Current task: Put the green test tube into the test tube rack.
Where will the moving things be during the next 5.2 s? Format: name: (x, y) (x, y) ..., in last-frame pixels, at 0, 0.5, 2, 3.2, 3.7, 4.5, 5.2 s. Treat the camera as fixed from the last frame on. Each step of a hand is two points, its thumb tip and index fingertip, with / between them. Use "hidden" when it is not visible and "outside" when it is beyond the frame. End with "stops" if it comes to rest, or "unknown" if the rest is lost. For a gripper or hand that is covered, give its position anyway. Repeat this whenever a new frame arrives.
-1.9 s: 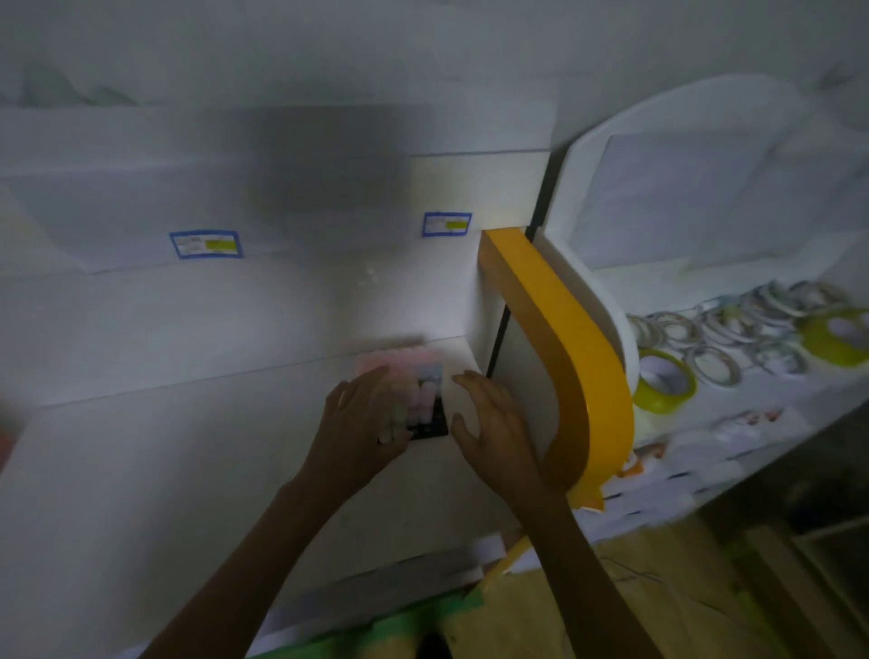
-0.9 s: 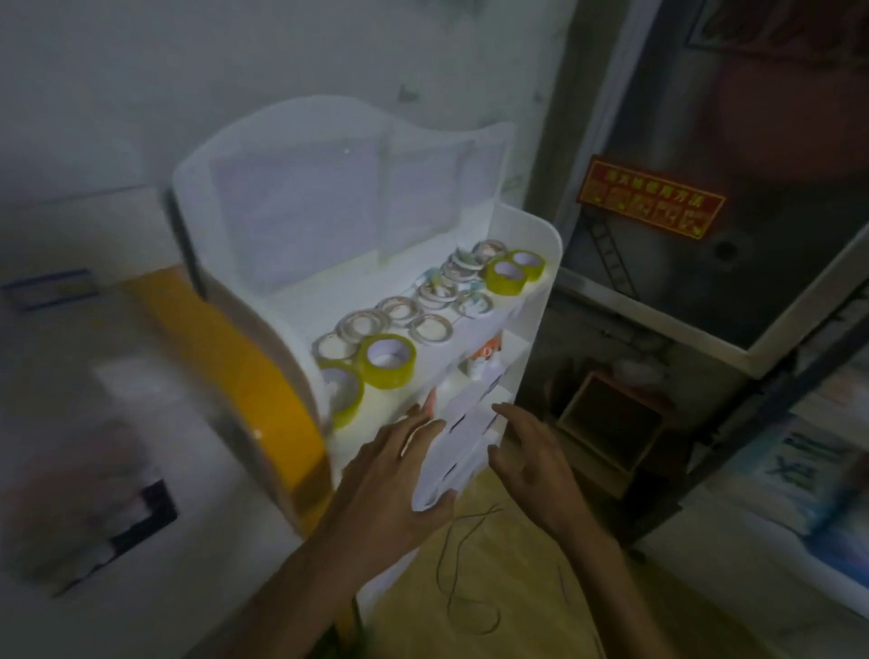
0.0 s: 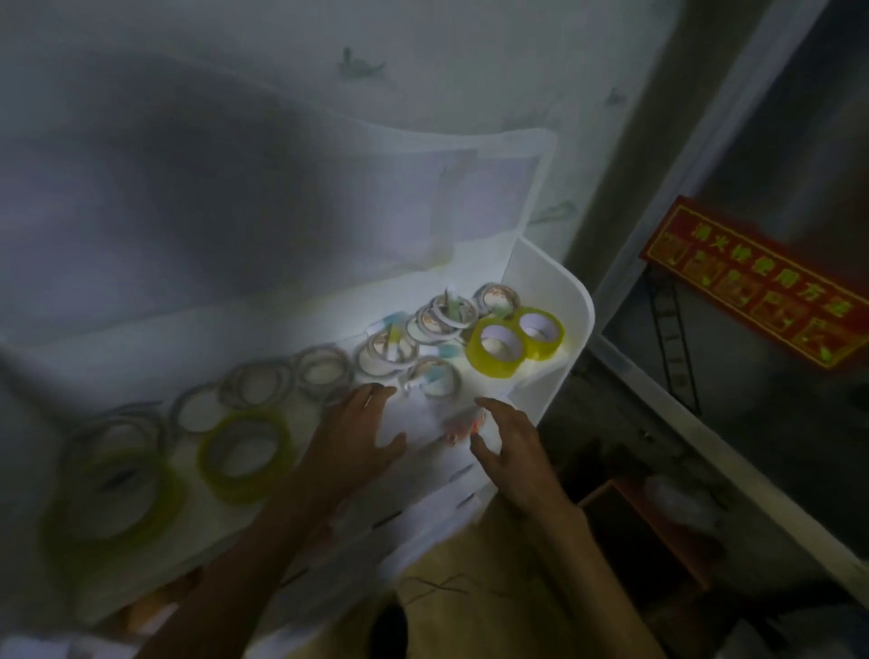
yellow test tube: (394, 337) (394, 337) (402, 326) hidden hidden outside outside
blue test tube: (439, 351) (439, 351) (440, 317) outside outside outside outside
left hand: (403, 436)/(387, 396) (410, 367)/(386, 342) (400, 328)/(396, 319) unknown
right hand: (471, 432)/(476, 400) (451, 368)/(442, 345) (447, 323)/(442, 310) outside unknown

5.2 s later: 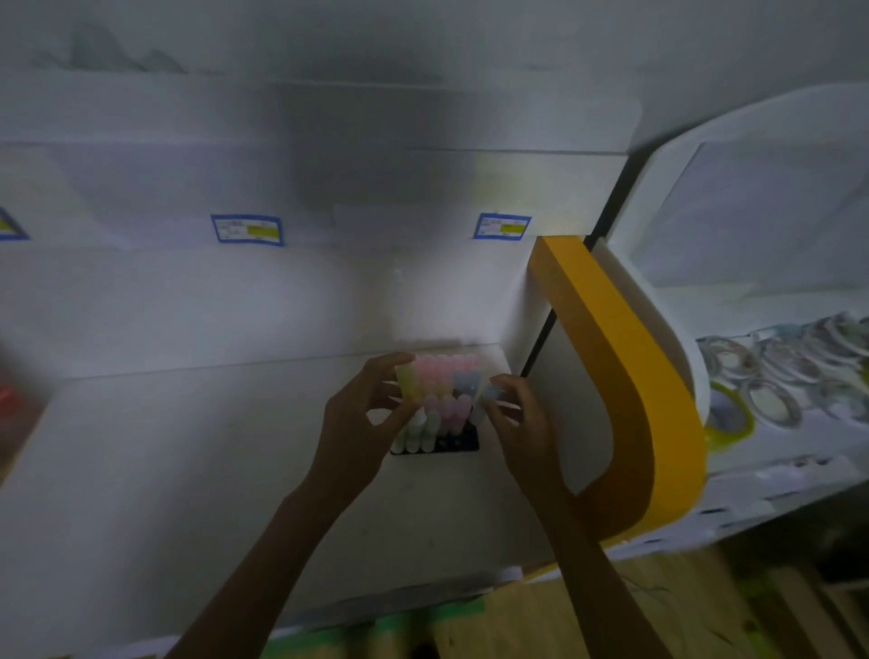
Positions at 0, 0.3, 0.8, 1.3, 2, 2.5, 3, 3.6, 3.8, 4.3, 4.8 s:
yellow test tube: (407, 383) (414, 380) (419, 385) (427, 396) (447, 384) (466, 370) hidden hidden hidden hidden hidden
blue test tube: (489, 394) (472, 386) (472, 391) (475, 398) (475, 398) (475, 398) (475, 398) (475, 398) (475, 398) hidden hidden
left hand: (419, 405)/(413, 362) (426, 398)/(417, 355) (429, 403)/(423, 360) (433, 410)/(432, 372) (449, 383)/(449, 360) (466, 367)/(470, 359) (469, 404)/(462, 420) (463, 402)/(472, 367) (465, 411)/(474, 365) (445, 452)/(434, 378) (641, 557)/(655, 455)
right hand: (483, 399)/(488, 383) (477, 398)/(476, 386) (475, 399)/(472, 396) (486, 414)/(481, 388) (510, 422)/(516, 390) (505, 414)/(510, 380) (507, 410)/(508, 378) (506, 410)/(508, 380) (507, 416)/(506, 386) (503, 445)/(508, 403) (718, 562)/(733, 502)

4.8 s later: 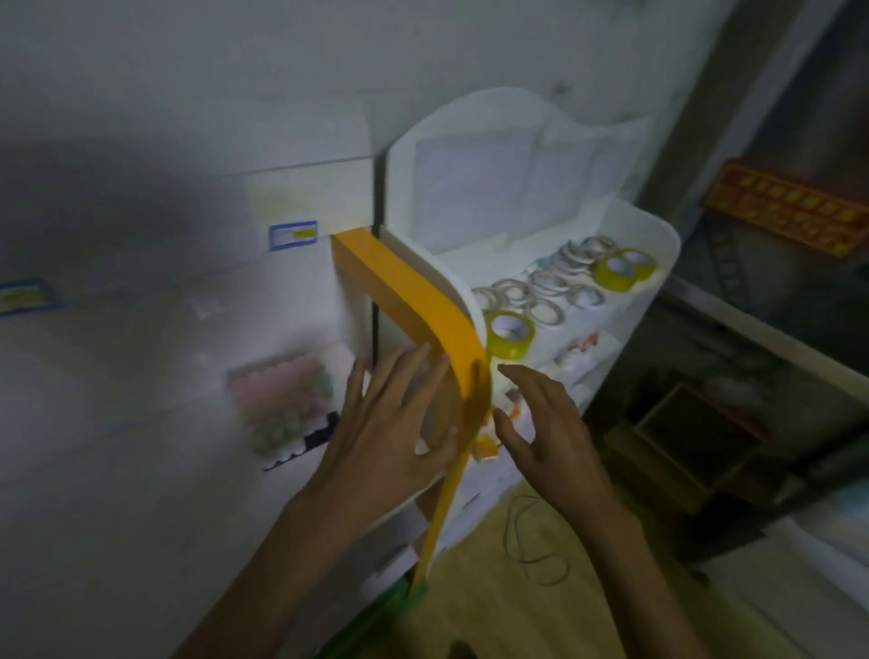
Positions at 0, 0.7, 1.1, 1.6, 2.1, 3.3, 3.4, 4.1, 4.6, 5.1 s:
blue test tube: hidden (586, 294) (586, 294) (586, 294) (587, 287) (592, 245) (589, 246) (587, 292) (561, 454) (343, 604)
green test tube: hidden (576, 249) (576, 249) (576, 249) (576, 249) (576, 241) (582, 236) (560, 273) (543, 392) (371, 501)
left hand: (450, 425)/(442, 358) (648, 362)/(637, 323) (623, 313)/(606, 288) (598, 290)/(578, 280) (591, 288)/(580, 286) (599, 253)/(586, 236) (594, 258)/(585, 234) (592, 305)/(578, 279) (568, 460)/(547, 439) (361, 595)/(303, 591)
right hand: (497, 407)/(498, 369) (694, 351)/(697, 324) (658, 306)/(654, 289) (623, 262)/(616, 259) (609, 245)/(592, 244) (580, 236)/(576, 227) (586, 231)/(585, 222) (584, 282)/(567, 271) (586, 416)/(543, 397) (387, 529)/(341, 460)

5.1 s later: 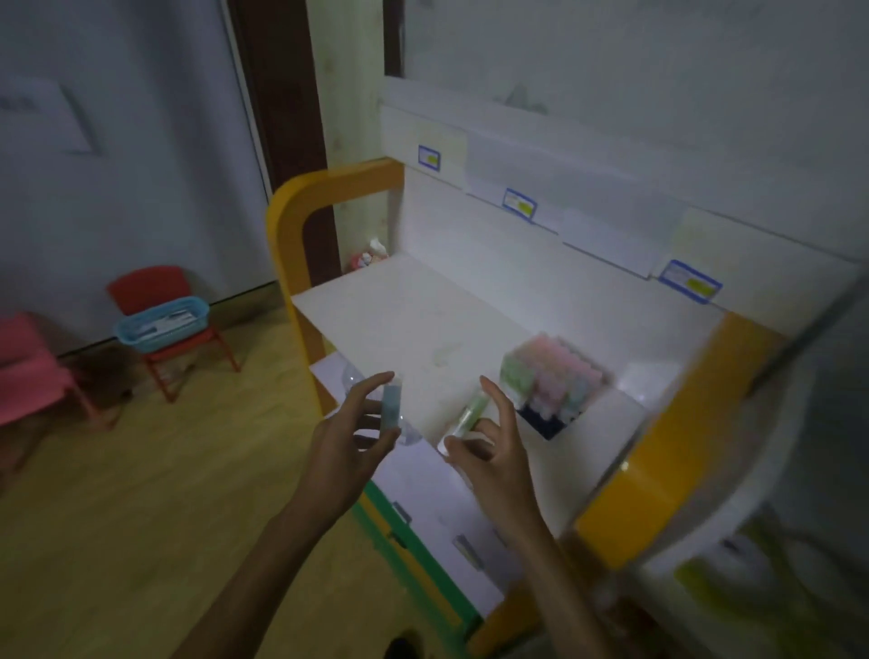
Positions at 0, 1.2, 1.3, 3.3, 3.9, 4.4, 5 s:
blue test tube: (391, 405) (505, 313) (505, 313) (566, 390) hidden hidden hidden
green test tube: (464, 423) (540, 389) (534, 397) hidden hidden hidden hidden
left hand: (400, 425)/(393, 371) (500, 331)/(515, 291) (500, 332)/(517, 292) (564, 391)/(585, 378) (555, 400)/(570, 391) (553, 400)/(577, 381) (496, 382)/(530, 351)
right hand: (444, 435)/(480, 374) (525, 389)/(544, 375) (524, 397)/(540, 384) unknown

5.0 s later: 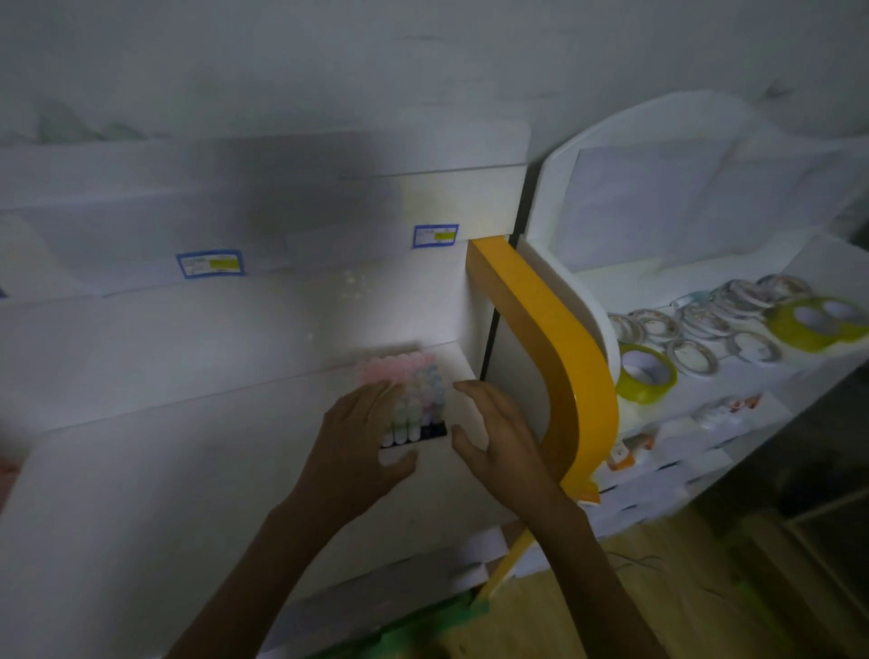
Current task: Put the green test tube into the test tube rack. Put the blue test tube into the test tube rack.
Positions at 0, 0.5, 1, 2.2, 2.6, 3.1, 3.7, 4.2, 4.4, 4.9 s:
blue test tube: (693, 299) (693, 299) (693, 299) (693, 299) (698, 299) (705, 300) (704, 296) (774, 276) (783, 273) (771, 268)
green test tube: hidden hidden hidden (812, 291) (812, 291) (812, 291) (812, 291) (793, 301) (793, 301) (834, 257)
left hand: (415, 452)/(401, 394) (588, 524)/(586, 446) (837, 498)/(804, 442) (751, 312)/(725, 293) (727, 310)/(696, 303) (711, 308)/(699, 294) (711, 303)/(701, 294) (784, 279)/(769, 273) (794, 275)/(780, 271) (779, 278)/(774, 252)
right hand: (454, 425)/(456, 386) (635, 503)/(648, 449) outside (802, 303)/(789, 300) (794, 282)/(778, 274) (805, 276)/(794, 268) (805, 279)/(797, 271) (797, 310)/(784, 299) (795, 309)/(783, 302) (825, 268)/(824, 254)

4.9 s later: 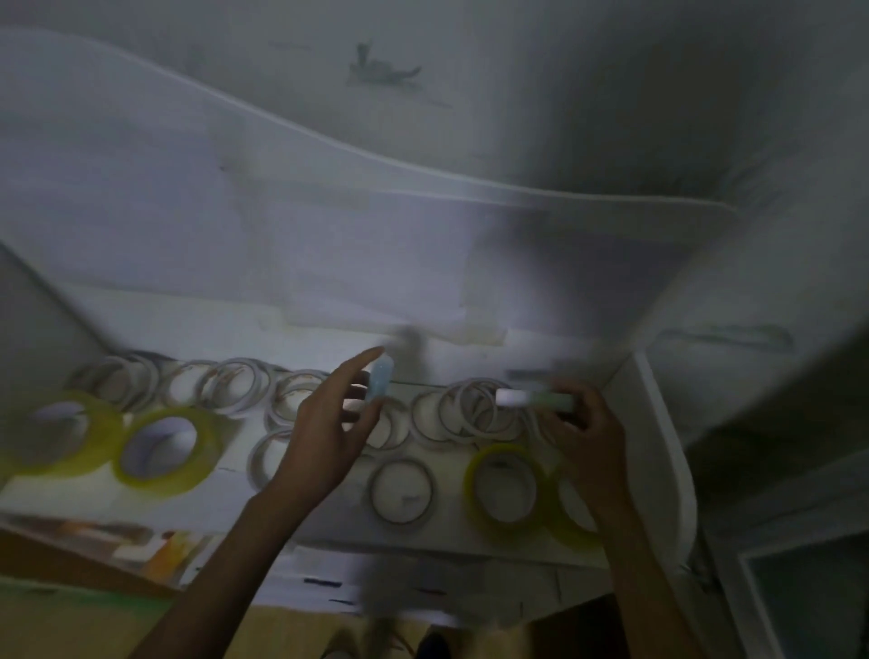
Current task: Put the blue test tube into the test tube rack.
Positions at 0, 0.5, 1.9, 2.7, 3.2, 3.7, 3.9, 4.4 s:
blue test tube: (379, 378) (82, 430) outside outside outside hidden hidden hidden
green test tube: (535, 399) (278, 395) outside outside outside outside outside outside
left hand: (379, 398)/(379, 354) (64, 457)/(55, 404) outside outside outside outside outside outside
right hand: (538, 412)/(549, 389) (301, 400)/(296, 370) outside outside outside outside outside outside

